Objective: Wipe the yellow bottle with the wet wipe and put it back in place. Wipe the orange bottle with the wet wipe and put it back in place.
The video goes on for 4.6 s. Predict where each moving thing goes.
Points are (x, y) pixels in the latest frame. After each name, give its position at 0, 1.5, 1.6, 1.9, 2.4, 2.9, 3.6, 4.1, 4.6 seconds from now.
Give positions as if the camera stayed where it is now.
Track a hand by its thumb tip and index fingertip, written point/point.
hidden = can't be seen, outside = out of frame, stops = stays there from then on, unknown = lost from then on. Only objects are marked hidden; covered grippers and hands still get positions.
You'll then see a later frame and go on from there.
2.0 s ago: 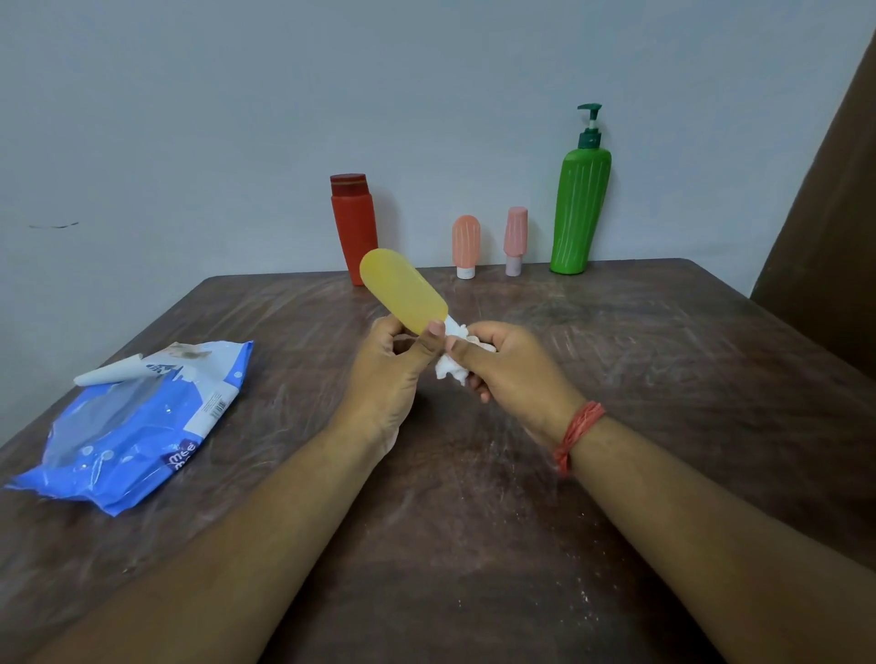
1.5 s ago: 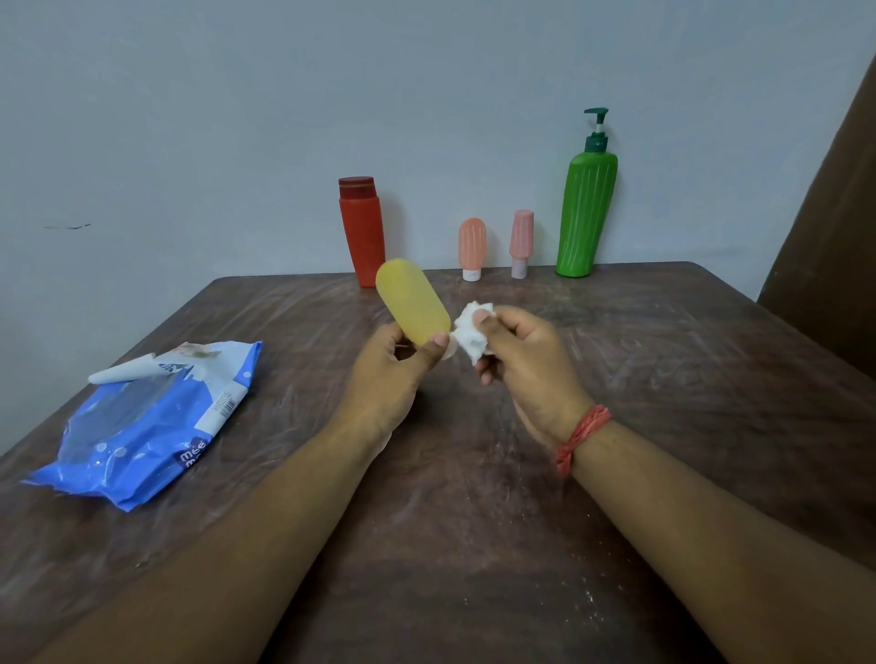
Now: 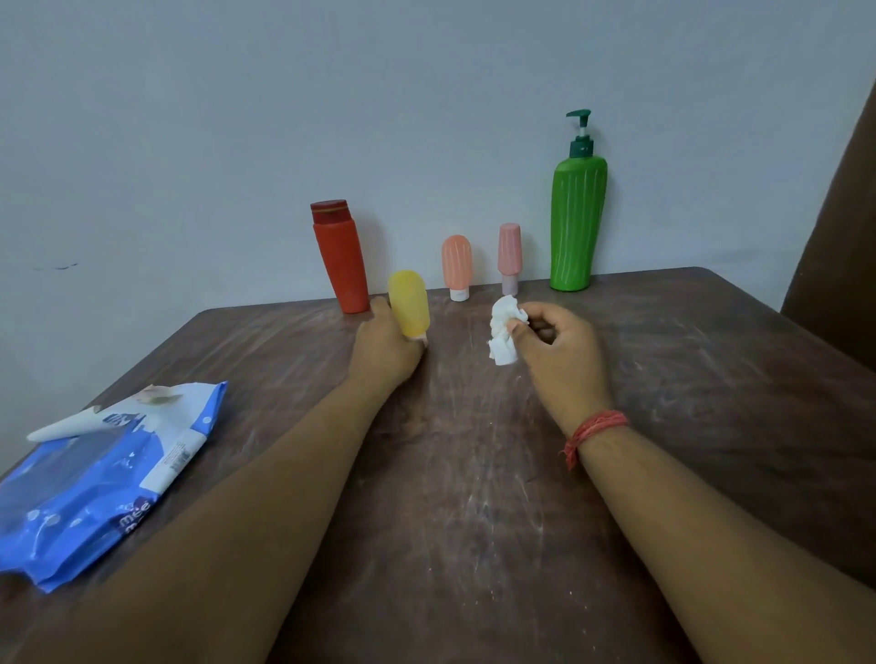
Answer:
yellow squeeze bottle: (409, 305) (411, 270) stops
orange squeeze bottle: (457, 266) (457, 266) (457, 266) (457, 266) (470, 255) (460, 322) (410, 380) (412, 375) (439, 366)
white wet wipe: (505, 329) (509, 323) (510, 321) (512, 318) (523, 316) (505, 329) (481, 358) (462, 368) (468, 359)
left hand: (418, 334)/(391, 316) (431, 295)/(386, 270) (428, 279)/(385, 258) (452, 262)/(450, 219) (451, 240)/(462, 228) (437, 298)/(432, 279) (397, 340)/(394, 325) (433, 393)/(412, 347) (452, 380)/(453, 363)
right hand: (510, 316)/(505, 308) (515, 310)/(510, 307) (517, 309)/(511, 307) (521, 308)/(515, 303) (531, 305)/(528, 303) (515, 316)/(511, 318) (481, 347)/(487, 341) (466, 362)/(474, 347) (480, 351)/(475, 335)

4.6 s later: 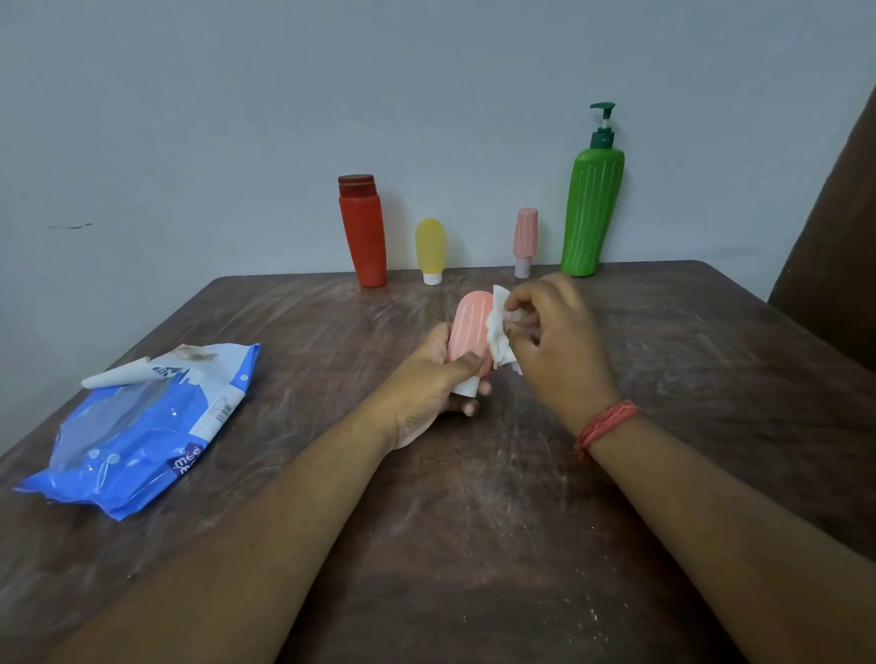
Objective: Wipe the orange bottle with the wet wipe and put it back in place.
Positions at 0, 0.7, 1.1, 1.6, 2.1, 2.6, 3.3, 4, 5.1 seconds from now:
orange squeeze bottle: (469, 337) (479, 336) (479, 342) (488, 336) (487, 339) (469, 326) (466, 326) (485, 338) (474, 326)
white wet wipe: (500, 330) (484, 309) (468, 314) (497, 304) (494, 307) (487, 329) (478, 335) (516, 310) (489, 322)
left hand: (482, 350)/(482, 335) (479, 379)/(492, 336) (484, 383)/(501, 329) (491, 382)/(480, 354) (487, 383)/(478, 353) (469, 373)/(470, 342) (468, 374)/(467, 344) (476, 386)/(480, 356) (458, 377)/(479, 343)
right hand: (510, 324)/(508, 308) (512, 335)/(489, 316) (491, 347)/(470, 323) (523, 330)/(504, 311) (524, 324)/(500, 303) (495, 343)/(486, 329) (494, 347)/(478, 338) (533, 320)/(517, 304) (511, 334)/(495, 328)

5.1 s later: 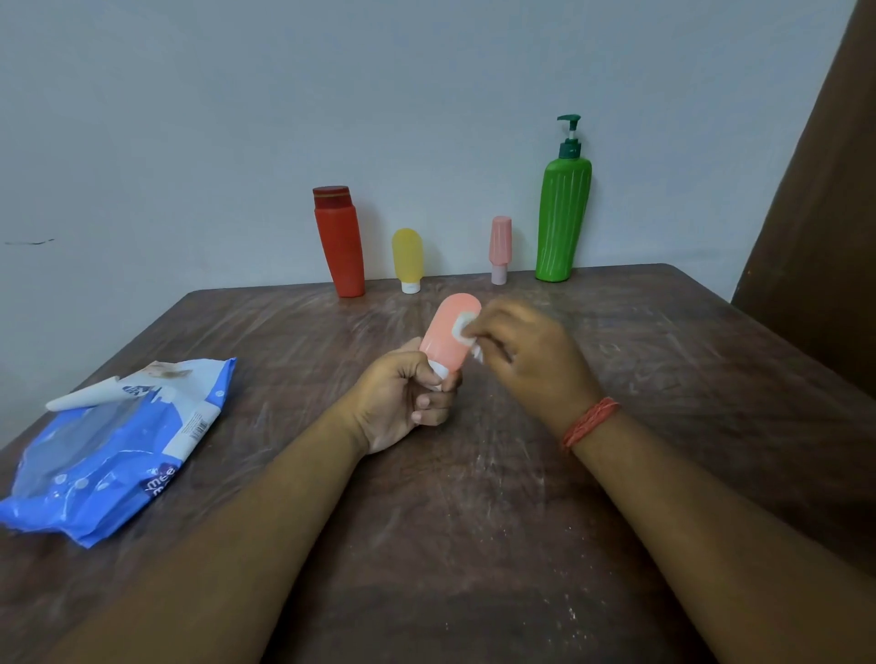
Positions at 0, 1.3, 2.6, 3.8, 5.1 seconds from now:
orange squeeze bottle: (449, 335) (461, 331) (465, 353) (472, 350) (481, 350)
white wet wipe: (465, 330) (464, 331) (458, 336) (487, 316) (503, 315)
left hand: (437, 386)/(456, 351) (470, 363)/(450, 352) (468, 367)/(455, 358) (448, 334)/(446, 361) (454, 338)/(450, 364)
right hand: (487, 342)/(471, 336) (480, 352)/(461, 331) (477, 352)/(465, 344) (498, 329)/(489, 322) (505, 330)/(496, 318)

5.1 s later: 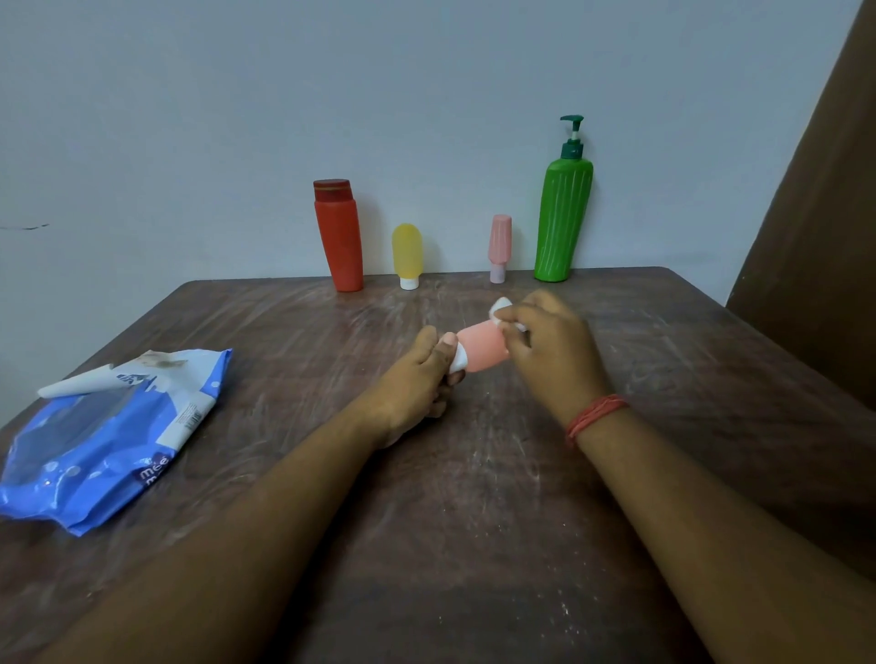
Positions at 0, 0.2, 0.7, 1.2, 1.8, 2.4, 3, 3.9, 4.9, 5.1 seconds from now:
orange squeeze bottle: (480, 346) (467, 355) (466, 353) (465, 330) (461, 324) (470, 325) (479, 302) (446, 303) (428, 302) (432, 306)
white wet wipe: (502, 312) (458, 329) (455, 329) (476, 309) (485, 307) (504, 298) (452, 339) (461, 337) (460, 328) (449, 331)
left hand: (454, 334)/(448, 359) (449, 334)/(448, 354) (443, 328)/(444, 349) (436, 328)/(444, 339) (427, 328)/(440, 344) (438, 328)/(442, 342) (437, 333)/(460, 342) (442, 338)/(447, 343) (446, 345)/(433, 321) (437, 337)/(456, 326)
right hand: (505, 327)/(495, 315) (468, 342)/(458, 337) (469, 341)/(461, 335) (492, 327)/(482, 318) (500, 325)/(489, 318) (516, 316)/(508, 308) (445, 367)/(442, 330) (462, 343)/(461, 328) (459, 339)/(463, 328) (453, 346)/(446, 328)

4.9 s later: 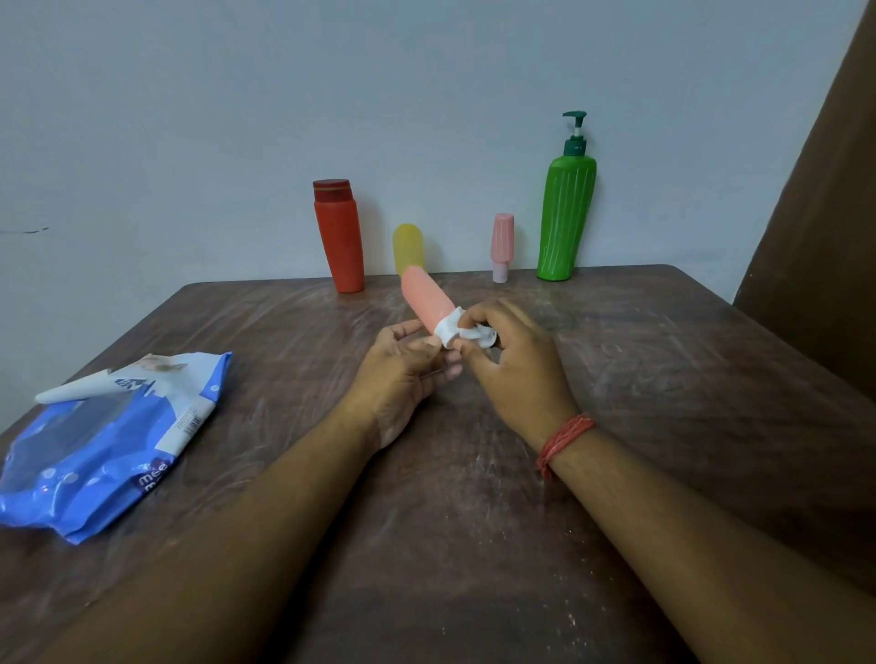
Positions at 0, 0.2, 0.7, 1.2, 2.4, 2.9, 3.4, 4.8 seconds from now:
orange squeeze bottle: (428, 303) (432, 307) (430, 303) (431, 300) (466, 322) (470, 335) (460, 327) (476, 338)
white wet wipe: (461, 330) (450, 333) (450, 332) (463, 345) (476, 322) (501, 316) (450, 335) (507, 322)
left hand: (447, 347)/(434, 323) (438, 338)/(458, 328) (420, 318)/(460, 321) (425, 317)/(461, 323) (446, 331)/(452, 340) (439, 327)/(451, 343) stops
right hand: (460, 341)/(464, 329) (454, 348)/(447, 329) (449, 339)/(453, 328) (451, 338)/(463, 340) (490, 341)/(481, 334) (510, 320)/(508, 316) (467, 350)/(456, 339) (514, 331)/(506, 319)

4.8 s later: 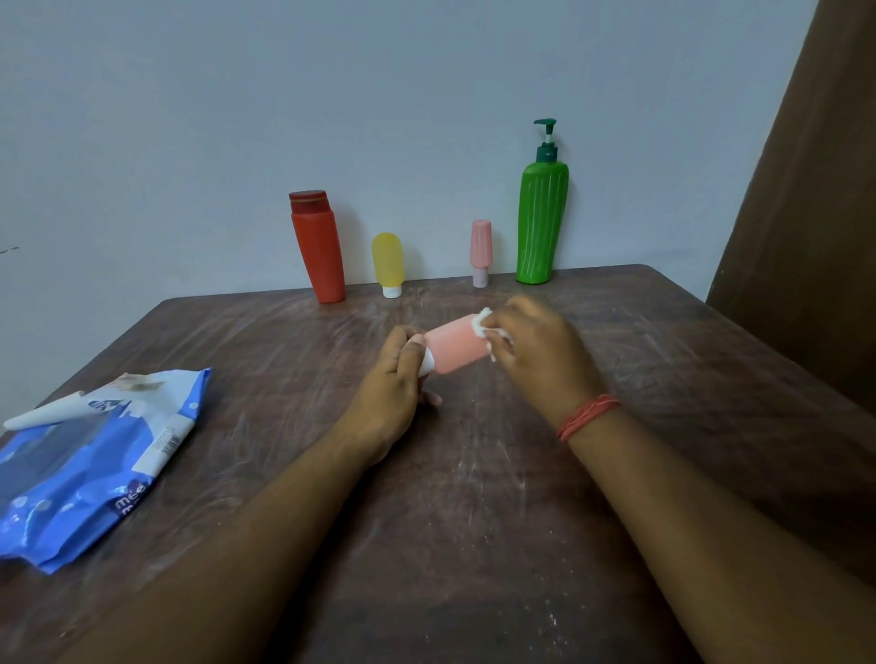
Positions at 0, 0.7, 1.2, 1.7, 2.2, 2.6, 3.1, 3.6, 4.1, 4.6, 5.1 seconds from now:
orange squeeze bottle: (454, 345) (459, 353) (464, 364) (472, 360) (459, 358) (463, 348) (449, 342) (438, 356) (453, 334) (461, 326) (462, 306)
white wet wipe: (485, 327) (443, 337) (464, 336) (494, 345) (470, 349) (505, 339) (458, 325) (441, 333) (494, 321) (512, 315) (494, 327)
left hand: (415, 335)/(432, 349) (445, 347)/(462, 347) (451, 359)/(457, 352) (444, 372)/(446, 342) (444, 370)/(446, 342) (434, 370)/(439, 336) (429, 357)/(430, 339) (427, 363)/(434, 352) (429, 348)/(429, 326) (406, 334)/(438, 348) (417, 328)/(454, 342)
right hand: (492, 336)/(483, 325) (459, 356)/(448, 351) (477, 342)/(470, 340) (503, 338)/(489, 334) (472, 346)/(460, 341) (507, 330)/(495, 331) (473, 335)/(462, 327) (452, 350)/(441, 346) (503, 312)/(486, 302) (506, 332)/(487, 296) (490, 299)/(481, 296)

